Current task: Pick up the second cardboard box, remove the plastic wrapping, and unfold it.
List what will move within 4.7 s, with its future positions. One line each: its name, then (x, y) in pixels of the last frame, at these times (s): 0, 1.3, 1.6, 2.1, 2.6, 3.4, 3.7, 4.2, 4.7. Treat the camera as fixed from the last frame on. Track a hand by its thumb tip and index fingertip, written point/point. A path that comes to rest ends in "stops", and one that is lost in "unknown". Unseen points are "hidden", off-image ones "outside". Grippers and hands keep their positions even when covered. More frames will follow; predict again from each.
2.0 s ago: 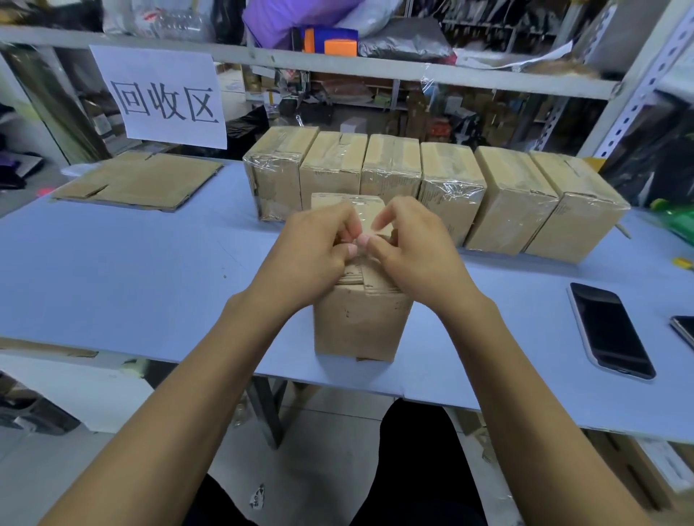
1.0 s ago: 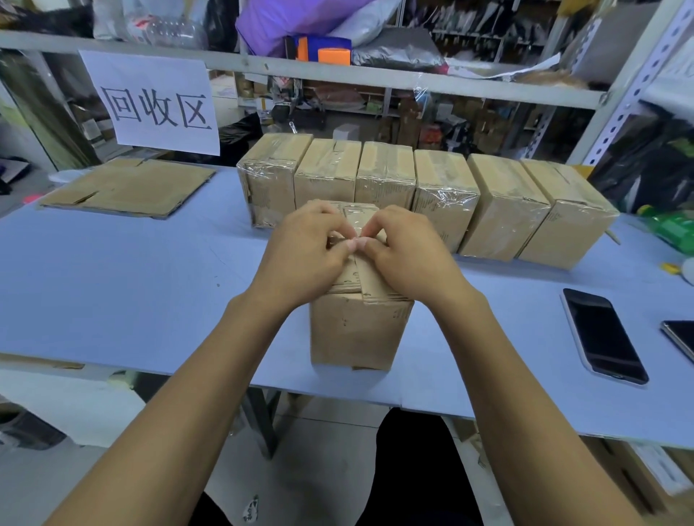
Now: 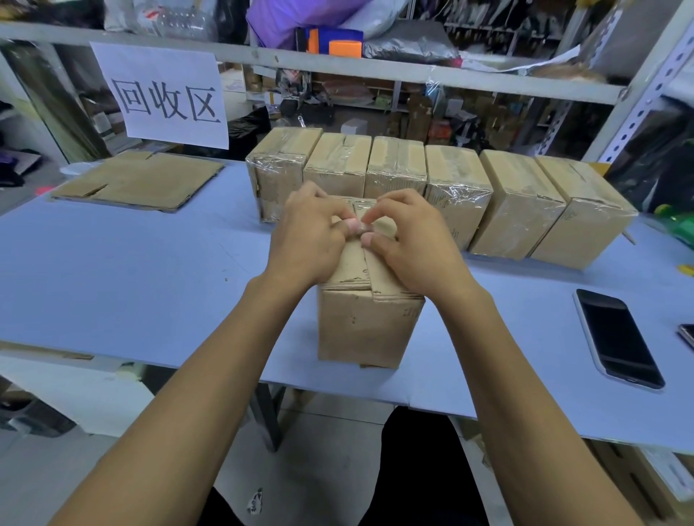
clear plastic wrapping tape: (361, 226) (358, 202) (355, 206) (355, 200) (352, 200) (353, 192) (351, 193) (353, 194) (315, 205)
left hand: (355, 217)/(358, 224) (356, 193)/(344, 188) (344, 193)/(343, 198) (348, 193)/(345, 194) (352, 199)/(343, 187) (338, 178)/(340, 186) (340, 186)/(340, 169) (334, 183)/(347, 184) (319, 198)/(301, 214)
right hand: (364, 234)/(362, 221) (367, 199)/(357, 189) (359, 206)/(363, 208) (364, 190)/(364, 199) (362, 194)/(358, 197) (363, 191)/(358, 190) (365, 190)/(355, 186) (361, 192)/(364, 177) (345, 281)/(346, 236)

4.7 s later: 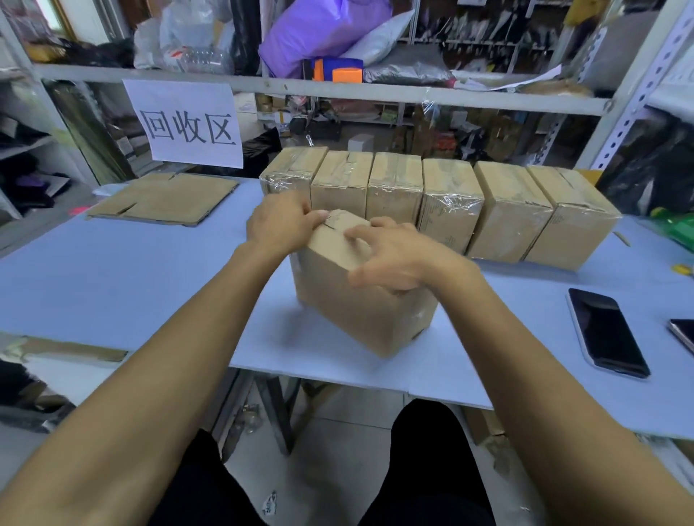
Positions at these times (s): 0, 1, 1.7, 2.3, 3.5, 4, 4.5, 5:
brown cardboard box: (363, 282) (381, 294) stops
clear plastic wrapping tape: (321, 216) (308, 261) (304, 270) stops
left hand: (324, 210)/(309, 224) (304, 275)/(326, 266) (314, 285)/(313, 293) (305, 273)/(301, 276) (342, 328)/(303, 309) (287, 317)/(300, 315) (307, 323)/(303, 334) (296, 303)/(300, 288)
right hand: (348, 280)/(348, 242) (327, 322)/(343, 259) (324, 319)/(341, 257) (323, 319)/(339, 256) (342, 328)/(329, 257) stops

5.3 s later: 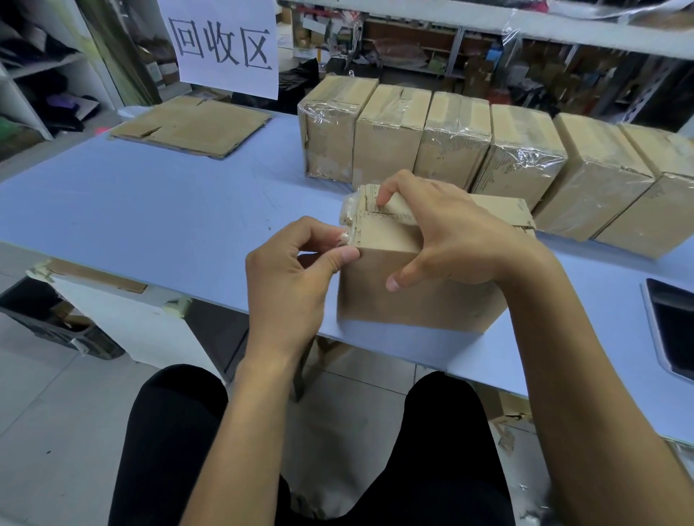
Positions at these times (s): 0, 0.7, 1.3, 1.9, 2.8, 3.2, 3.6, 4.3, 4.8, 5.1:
brown cardboard box: (434, 258) (432, 256) (432, 255) (430, 252) (428, 251) (435, 253) (434, 261) (432, 268) (442, 273) (424, 268)
clear plastic wrapping tape: (348, 220) (349, 212) (347, 208) (346, 201) (343, 199) (354, 195) (348, 203) (339, 209) (341, 221) (327, 228)
left hand: (352, 251)/(346, 242) (350, 219)/(313, 215) (356, 225)/(354, 199) (348, 220)/(351, 196) (333, 197)/(356, 183) (346, 193)/(332, 171) (348, 211)/(352, 194) (347, 212)/(343, 199) (335, 207)/(355, 204) (312, 214)/(341, 209)
right hand: (386, 288)/(378, 204) (381, 285)/(370, 200) (381, 283)/(372, 201) (378, 276)/(371, 195) (379, 275)/(373, 196) (390, 281)/(382, 198) (385, 295)/(372, 209) (396, 310)/(369, 227) (326, 272)/(382, 220) (350, 270)/(368, 233)

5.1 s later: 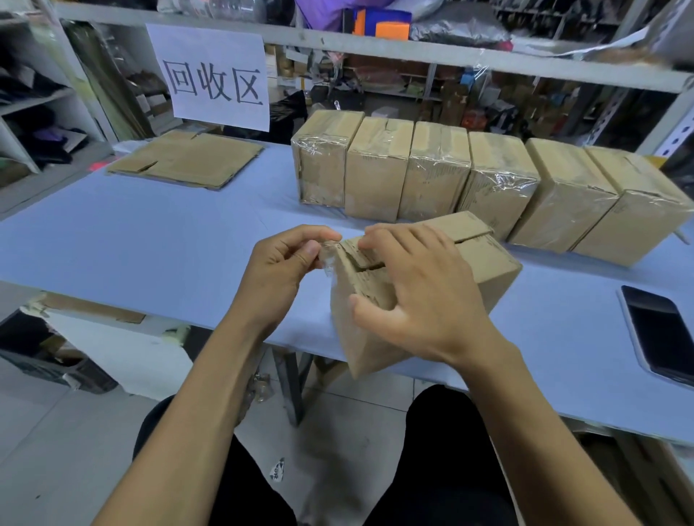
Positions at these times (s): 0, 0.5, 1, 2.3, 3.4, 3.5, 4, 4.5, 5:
brown cardboard box: (421, 289) (410, 283) (383, 272) (375, 266) (391, 240) (387, 243) (333, 236) (279, 196) (343, 191)
clear plastic wrapping tape: (329, 255) (319, 249) (312, 262) (317, 285) (334, 278) (329, 283) (269, 255) (255, 186) (390, 176)
left hand: (314, 242)/(341, 236) (311, 244)/(320, 234) (318, 266)/(324, 240) (326, 298)/(329, 285) (332, 288)/(347, 266) (325, 289)/(343, 272) (255, 250)/(281, 245) (255, 188)/(259, 164) (397, 192)/(389, 151)
right hand: (354, 294)/(367, 258) (350, 301)/(348, 242) (347, 294)/(352, 257) (357, 296)/(360, 251) (382, 286)/(378, 247) (377, 288)/(372, 249) (324, 281)/(318, 241) (268, 213)/(281, 171) (408, 188)/(408, 175)

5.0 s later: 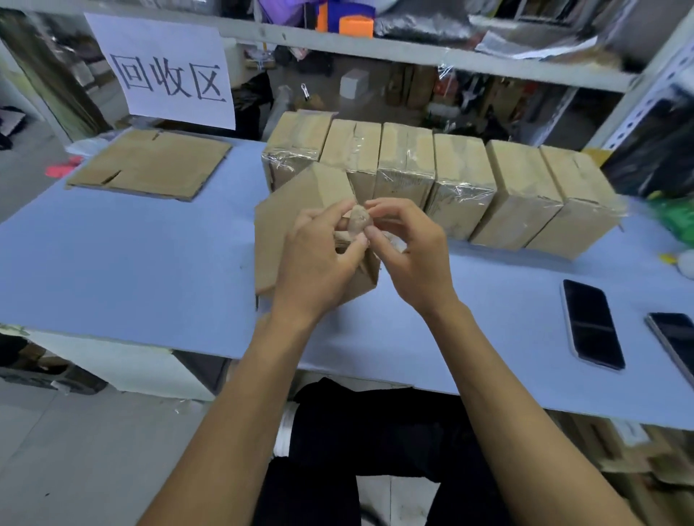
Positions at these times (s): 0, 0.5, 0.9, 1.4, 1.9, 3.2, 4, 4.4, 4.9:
brown cardboard box: (314, 236) (332, 248) (306, 245) (304, 246) (301, 250) (282, 255) (271, 284) (247, 209) (251, 231)
clear plastic wrapping tape: (357, 219) (401, 243) (388, 246) (381, 241) hidden hidden hidden hidden hidden
left hand: (363, 236)/(355, 195) (346, 259)/(337, 229) (315, 257)/(305, 233) (319, 263)/(314, 235) (262, 254)/(226, 241) (259, 237)/(203, 219) (209, 271)/(197, 240) (159, 214)/(156, 177) (234, 241)/(174, 225)
right hand: (373, 228)/(373, 216) (408, 248)/(411, 244) (388, 242)/(389, 242) (381, 229)/(383, 230) (328, 242)/(346, 241) (306, 246)/(331, 241) (326, 247)/(319, 238) (347, 207)/(328, 202) (287, 237)/(327, 233)

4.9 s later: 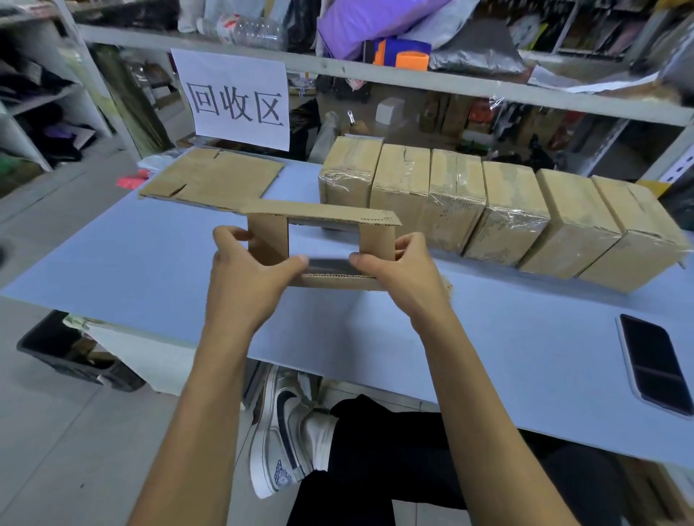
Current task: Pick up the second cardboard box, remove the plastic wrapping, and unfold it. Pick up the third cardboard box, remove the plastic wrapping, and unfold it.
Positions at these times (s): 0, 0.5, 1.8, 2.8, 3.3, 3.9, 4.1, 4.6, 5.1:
brown cardboard box: (322, 245) (316, 249) (259, 299) (212, 180) (207, 175) stops
plastic-wrapped cardboard box: (349, 177) (349, 177) (349, 177) (349, 177) (349, 177) (321, 197) (318, 232) (360, 301) (361, 304)
left hand: (307, 254)/(253, 235) (271, 254)/(256, 239) (228, 348)/(199, 294) (171, 204)/(162, 188) (279, 194)/(272, 170) (313, 204)/(304, 166) (311, 242)/(305, 209) (368, 338)/(357, 296) (402, 364)/(349, 315)
right hand: (352, 253)/(388, 251) (372, 245)/(379, 244) (303, 310)/(334, 273) (232, 208)/(244, 196) (289, 184)/(294, 193) (334, 209)/(349, 205) (336, 251)/(346, 228) (400, 325)/(397, 310) (385, 341)/(402, 307)

